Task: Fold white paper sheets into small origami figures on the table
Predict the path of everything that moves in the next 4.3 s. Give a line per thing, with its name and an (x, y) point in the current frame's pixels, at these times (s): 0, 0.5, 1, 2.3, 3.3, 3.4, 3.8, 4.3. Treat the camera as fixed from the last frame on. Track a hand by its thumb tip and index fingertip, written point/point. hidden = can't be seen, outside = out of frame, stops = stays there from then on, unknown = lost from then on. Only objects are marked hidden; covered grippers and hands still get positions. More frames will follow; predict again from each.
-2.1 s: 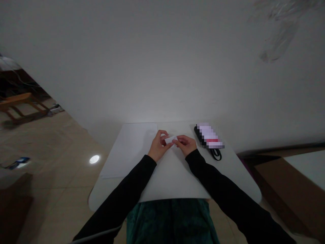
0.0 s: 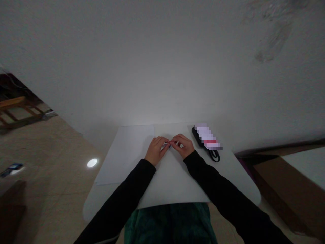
small folded white origami figure: (170, 145) (168, 146) (167, 149) (169, 149) (167, 155) (166, 154) (165, 152) (164, 151)
left hand: (169, 145)/(170, 144) (167, 144)/(167, 144) (165, 150)/(164, 149) (167, 151)/(170, 147) (164, 149)/(162, 153) (163, 148)/(163, 153) (163, 145)/(163, 149) (159, 150)/(163, 149)
right hand: (171, 143)/(170, 144) (170, 142)/(169, 142) (170, 152)/(171, 150) (172, 148)/(171, 148) (169, 150)/(169, 151) (171, 150)/(169, 152) (170, 148)/(168, 148) (170, 149)/(167, 147)

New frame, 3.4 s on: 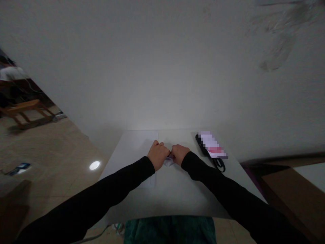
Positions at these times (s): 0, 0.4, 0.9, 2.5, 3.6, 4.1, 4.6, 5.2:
small folded white origami figure: (169, 161) (168, 158) (167, 157) (168, 155) (165, 154) (165, 156) stops
left hand: (167, 154)/(166, 159) (166, 151)/(166, 154) (162, 155)/(166, 155) (166, 157)/(165, 154) (163, 153)/(161, 154) (163, 155)/(161, 157) stops
right hand: (174, 156)/(173, 158) (174, 154)/(171, 154) (173, 155)/(171, 153) (172, 155)/(170, 150) (163, 151)/(164, 153) (166, 152)/(167, 156) (166, 154)/(168, 158) (170, 154)/(170, 157)

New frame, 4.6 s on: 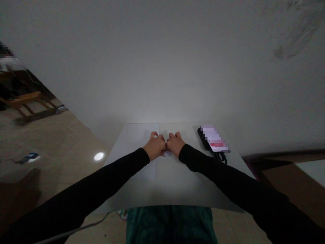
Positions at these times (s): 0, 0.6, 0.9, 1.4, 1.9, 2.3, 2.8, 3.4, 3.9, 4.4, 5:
small folded white origami figure: (167, 152) (167, 151) (168, 150) (169, 148) (169, 149) (170, 148) (171, 148) (174, 139) (178, 131) stops
left hand: (163, 150)/(162, 153) (164, 148)/(163, 151) (169, 149)/(164, 149) (170, 152)/(165, 148) (172, 150)/(167, 146) (171, 152)/(167, 145) (171, 151)/(170, 144) (172, 137)/(175, 135) (143, 131)/(138, 125) (133, 138)/(126, 134) (137, 138)/(132, 134)
right hand: (167, 146)/(169, 150) (171, 147)/(171, 150) (169, 146)/(171, 147) (171, 146)/(172, 147) (171, 146)/(173, 146) (170, 144)/(171, 144) (171, 149)/(173, 145) (175, 143)/(178, 141) (179, 126)/(181, 123) (148, 164)/(154, 142) (151, 159)/(155, 146)

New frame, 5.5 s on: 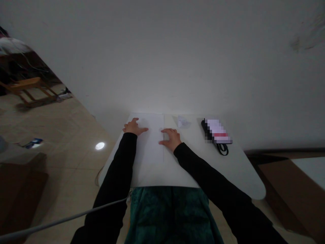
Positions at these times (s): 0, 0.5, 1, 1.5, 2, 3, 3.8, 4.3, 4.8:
white paper sheet: (147, 129) (150, 130) (175, 110) (185, 119) (175, 123) (192, 124) (191, 125) (189, 123) (184, 121)
left hand: (148, 129)/(138, 119) (147, 124)/(143, 127) (164, 122)/(165, 122) (160, 115)/(167, 118) (167, 120)/(167, 121) (180, 123)/(180, 126) (180, 125)/(180, 122) (178, 124)/(179, 122) (174, 121)/(174, 122)
right hand: (160, 144)/(161, 132) (162, 139)/(161, 133) (168, 128)/(169, 118) (183, 116)/(185, 115) (171, 127)/(174, 122) (182, 126)/(184, 123) (179, 128)/(181, 127) stops

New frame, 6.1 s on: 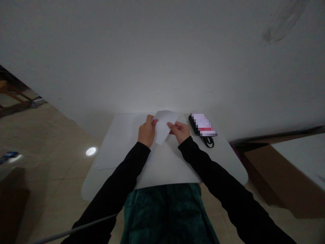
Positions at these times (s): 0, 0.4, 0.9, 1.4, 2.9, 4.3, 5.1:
white paper sheet: (164, 125) (162, 123) (160, 122) (155, 120) (161, 122) (167, 132) (171, 134)
left hand: (156, 121)/(156, 121) (153, 119)/(153, 119) (152, 119)/(151, 119) (149, 116)/(148, 117) (158, 121)/(157, 124) (165, 124)/(160, 117) (165, 123)/(163, 120)
right hand: (168, 123)/(168, 122) (165, 125)/(166, 129) (164, 125)/(164, 130) (164, 126)/(165, 130) (175, 119)/(173, 110) (172, 124)/(172, 124) (174, 121)/(173, 121)

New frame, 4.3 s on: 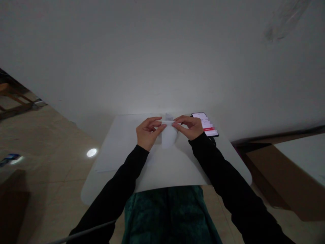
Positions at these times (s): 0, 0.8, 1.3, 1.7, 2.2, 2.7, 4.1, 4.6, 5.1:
white paper sheet: (169, 134) (173, 135) (174, 136) (175, 136) (167, 136) (167, 135) (161, 127) (165, 144) (165, 142)
left hand: (166, 125)/(161, 118) (166, 124)/(164, 121) (168, 126)/(166, 123) (169, 126)/(167, 124) (163, 123)/(161, 123) (162, 122)/(161, 124) (150, 117)/(147, 119) (170, 137)/(168, 134) (162, 134)/(163, 136)
right hand: (173, 125)/(174, 125) (175, 122)/(175, 122) (173, 125)/(175, 125) (174, 125)/(175, 126) (172, 123)/(173, 118) (174, 120)/(173, 122) (169, 127)/(166, 133) (166, 138)/(171, 143) (170, 131)/(169, 134)

